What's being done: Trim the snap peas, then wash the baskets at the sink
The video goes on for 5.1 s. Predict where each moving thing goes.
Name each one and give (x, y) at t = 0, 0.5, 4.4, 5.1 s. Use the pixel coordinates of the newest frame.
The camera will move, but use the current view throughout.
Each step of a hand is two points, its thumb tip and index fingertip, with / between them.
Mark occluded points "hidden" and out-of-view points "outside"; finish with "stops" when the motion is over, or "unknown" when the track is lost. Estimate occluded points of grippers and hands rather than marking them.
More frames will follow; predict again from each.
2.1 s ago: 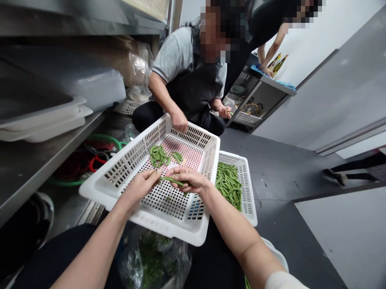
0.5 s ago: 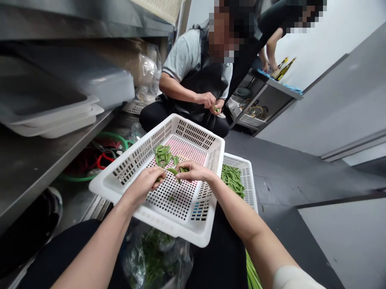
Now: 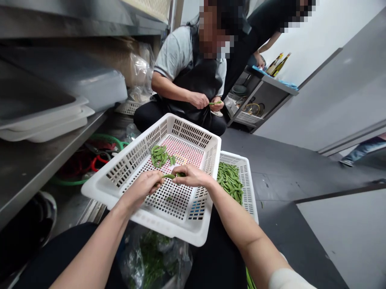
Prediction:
handful of snap peas: (171, 176) (184, 159) (165, 176) (187, 171)
right hand: (172, 182)/(175, 183) (180, 160)/(185, 162) (164, 181)/(163, 176) (182, 160)/(184, 158)

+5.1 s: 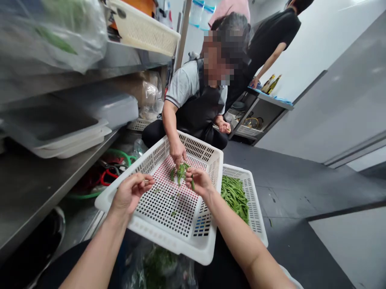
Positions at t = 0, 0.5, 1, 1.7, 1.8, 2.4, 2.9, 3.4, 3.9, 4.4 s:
handful of snap peas: (192, 184) (183, 183) (173, 183) (175, 189) (176, 188) (172, 197) (187, 175) (175, 175) (179, 188) (183, 189)
left hand: (146, 179)/(141, 186) (147, 182)/(148, 180) (169, 191)/(166, 198) (170, 197)/(166, 204) (165, 191)/(163, 197) (175, 187)/(165, 199) (157, 179)/(156, 180) (165, 182)/(162, 188) (175, 195)/(170, 201) (161, 185)/(161, 191)
right hand: (188, 174)/(190, 172) (166, 179)/(167, 178) (172, 184)/(178, 184) (176, 192)/(179, 190) (178, 192)/(180, 191) (163, 208)/(174, 201) (183, 170)/(186, 172) (177, 179)/(181, 178) (176, 187)/(180, 189) (182, 190)/(184, 191)

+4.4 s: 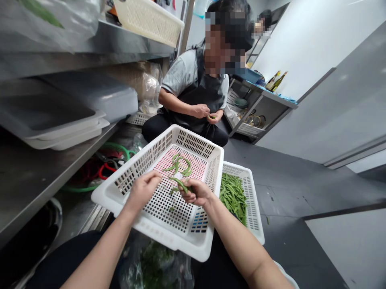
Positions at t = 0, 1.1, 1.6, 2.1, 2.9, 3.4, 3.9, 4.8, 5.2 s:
handful of snap peas: (182, 185) (184, 188) (183, 184) (182, 180) (187, 183) (179, 191) (178, 197) (183, 173) (180, 173)
left hand: (160, 181)/(159, 186) (173, 180)/(163, 189) (153, 172)/(150, 173) (176, 190)/(173, 197) (159, 179)/(159, 185) (176, 184)/(164, 193) (177, 193)/(163, 202) (162, 181)/(162, 185) (165, 182)/(162, 182)
right hand: (181, 186)/(183, 188) (176, 184)/(180, 195) (168, 200)/(169, 197) (174, 174)/(180, 177) (179, 181)/(179, 183) (168, 199)/(176, 198) (173, 202)/(182, 204) (186, 174)/(185, 173) (176, 178)/(178, 179)

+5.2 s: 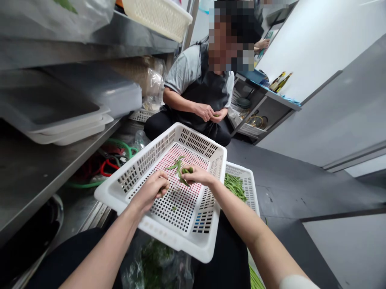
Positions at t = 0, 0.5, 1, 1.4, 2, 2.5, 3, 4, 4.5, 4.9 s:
handful of snap peas: (184, 173) (185, 190) (186, 187) (201, 175) (192, 195) (192, 168) (187, 175) (202, 172) (194, 185) (191, 177)
left hand: (170, 182)/(167, 181) (182, 184)/(173, 190) (178, 187)/(173, 190) (177, 187)/(174, 192) (186, 190)/(172, 197) (170, 177)/(167, 179) (175, 181)/(171, 189) (173, 189)/(169, 196) (188, 189)/(176, 199) (176, 175)/(168, 184)
right hand: (181, 177)/(182, 178) (177, 197)/(180, 195) (177, 190)/(178, 190) (198, 167)/(197, 166) (185, 190)/(184, 196) (191, 172)/(192, 172) (185, 179)/(184, 181) (196, 165)/(198, 169) (189, 166)/(188, 180) (187, 165)/(189, 172)

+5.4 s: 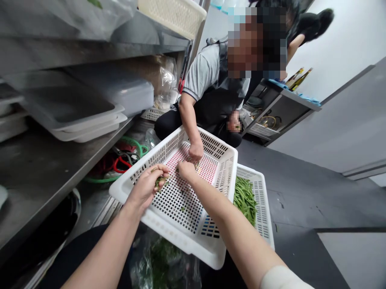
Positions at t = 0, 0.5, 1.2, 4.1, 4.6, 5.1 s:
handful of snap peas: (196, 174) (192, 170) (198, 184) hidden hidden hidden
left hand: (165, 173)/(166, 171) (176, 177)/(176, 181) (191, 195)/(186, 202) unknown
right hand: (180, 168)/(178, 168) (186, 165)/(186, 166) (192, 178)/(187, 176) (273, 224)/(276, 224) (278, 221)/(275, 220) (276, 211)/(270, 207)

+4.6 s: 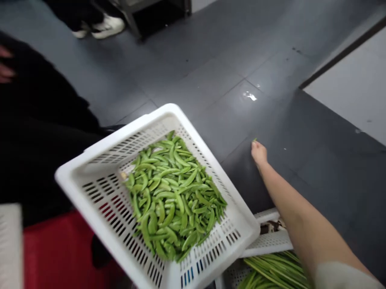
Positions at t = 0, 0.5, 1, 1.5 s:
right hand: (253, 142)/(250, 141) outside outside outside

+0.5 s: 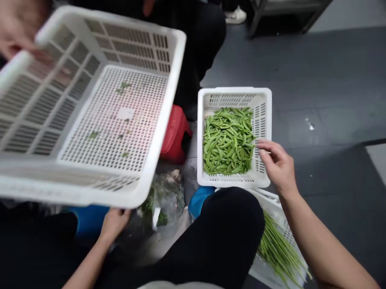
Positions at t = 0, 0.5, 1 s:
clear plastic bag of trimmings: hidden (138, 224) (85, 255)
right hand: (258, 152)/(252, 147) (139, 192)/(153, 175) (145, 152)/(152, 152)

